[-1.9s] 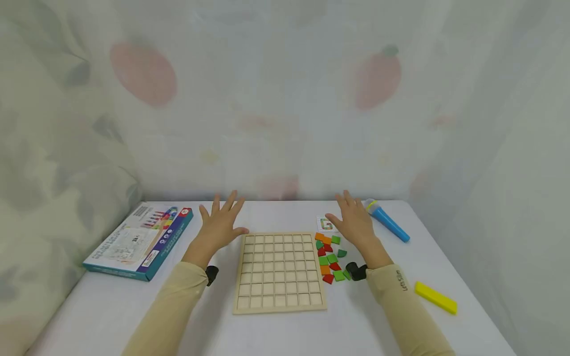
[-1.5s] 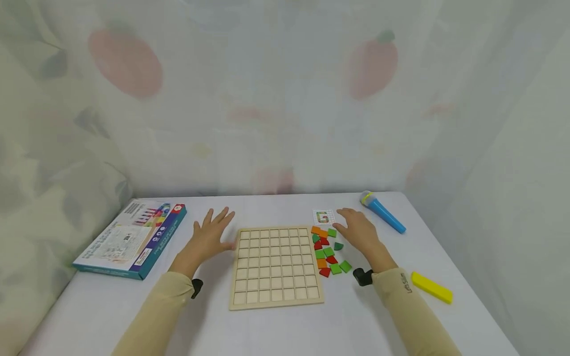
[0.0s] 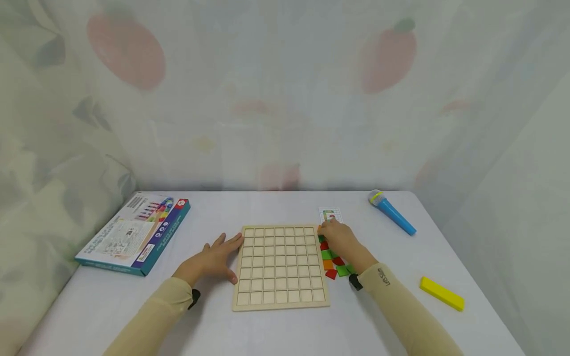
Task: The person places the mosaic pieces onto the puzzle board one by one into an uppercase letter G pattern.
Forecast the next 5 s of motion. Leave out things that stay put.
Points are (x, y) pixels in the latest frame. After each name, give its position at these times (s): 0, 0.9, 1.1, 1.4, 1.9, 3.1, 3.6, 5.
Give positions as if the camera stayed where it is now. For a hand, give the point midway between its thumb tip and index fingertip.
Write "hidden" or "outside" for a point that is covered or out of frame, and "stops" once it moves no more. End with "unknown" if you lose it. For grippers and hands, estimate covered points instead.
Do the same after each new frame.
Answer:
dark green quarter-circle tile: (322, 238) (322, 239) (323, 238) (323, 230) (280, 229) (259, 242) stops
right hand: (316, 238) (317, 241) (318, 242) (316, 234) (274, 234) (253, 243) (271, 232) (337, 234)

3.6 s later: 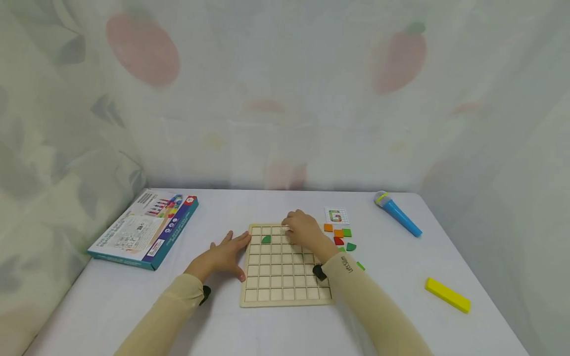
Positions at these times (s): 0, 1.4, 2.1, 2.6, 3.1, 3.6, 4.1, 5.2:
light green square tile: (346, 232) (347, 233) (317, 224) (281, 233) (276, 238) stops
right hand: (278, 231) (343, 234) (312, 228) (275, 236) (272, 241) (271, 241) (273, 240) (321, 229)

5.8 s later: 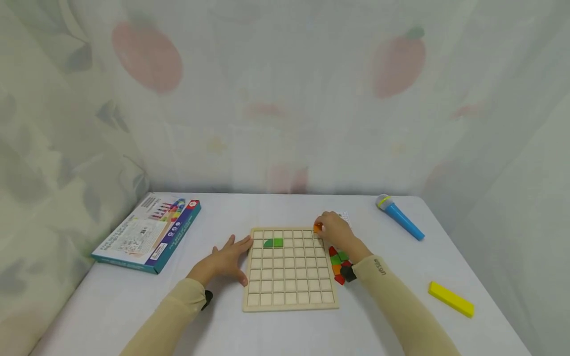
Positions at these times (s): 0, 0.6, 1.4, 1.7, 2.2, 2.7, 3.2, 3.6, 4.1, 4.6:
orange square tile: (317, 228) (288, 238) stops
dark green quarter-circle tile: (353, 250) (353, 250) (353, 250) (353, 250) (353, 249) (352, 247) (353, 245) (357, 248) (336, 236) (300, 239)
right hand: (309, 232) (280, 242) (279, 245) (284, 243) (312, 238) (345, 247) (345, 251) (348, 250) (327, 239) (291, 242)

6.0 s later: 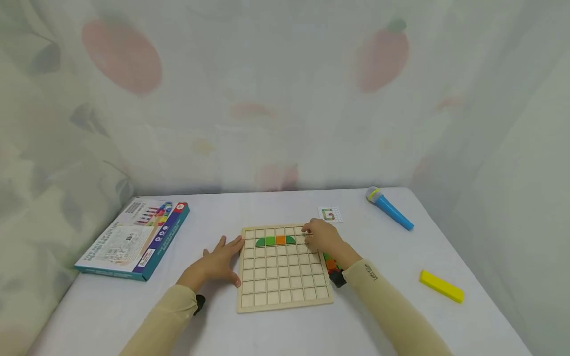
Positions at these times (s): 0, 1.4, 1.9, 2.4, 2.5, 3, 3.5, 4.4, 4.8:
light green square tile: hidden (336, 250) (332, 242) (271, 244) (265, 247) (261, 252) stops
right hand: (297, 238) (330, 252) (324, 246) (266, 247) (260, 251) (255, 255) (253, 254) (322, 231) (328, 233)

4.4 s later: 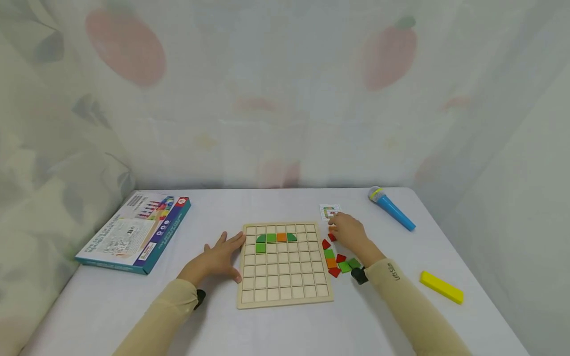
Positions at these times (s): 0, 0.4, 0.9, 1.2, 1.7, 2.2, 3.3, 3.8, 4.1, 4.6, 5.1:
orange square tile: (333, 230) (333, 229) (334, 229) (326, 227) (279, 241) (261, 257) stops
right hand: (324, 229) (329, 231) (329, 231) (319, 230) (272, 245) (256, 261) (256, 262) (277, 247) (320, 246) (348, 267) (343, 260)

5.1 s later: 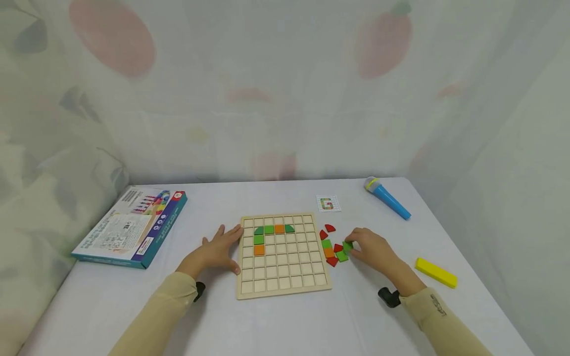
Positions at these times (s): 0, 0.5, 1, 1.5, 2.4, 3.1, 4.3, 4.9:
light green square tile: (347, 246) (285, 247) (260, 260) stops
right hand: (340, 250) (277, 250) (254, 263) (253, 264) (276, 248) (328, 261) (328, 267) (329, 273)

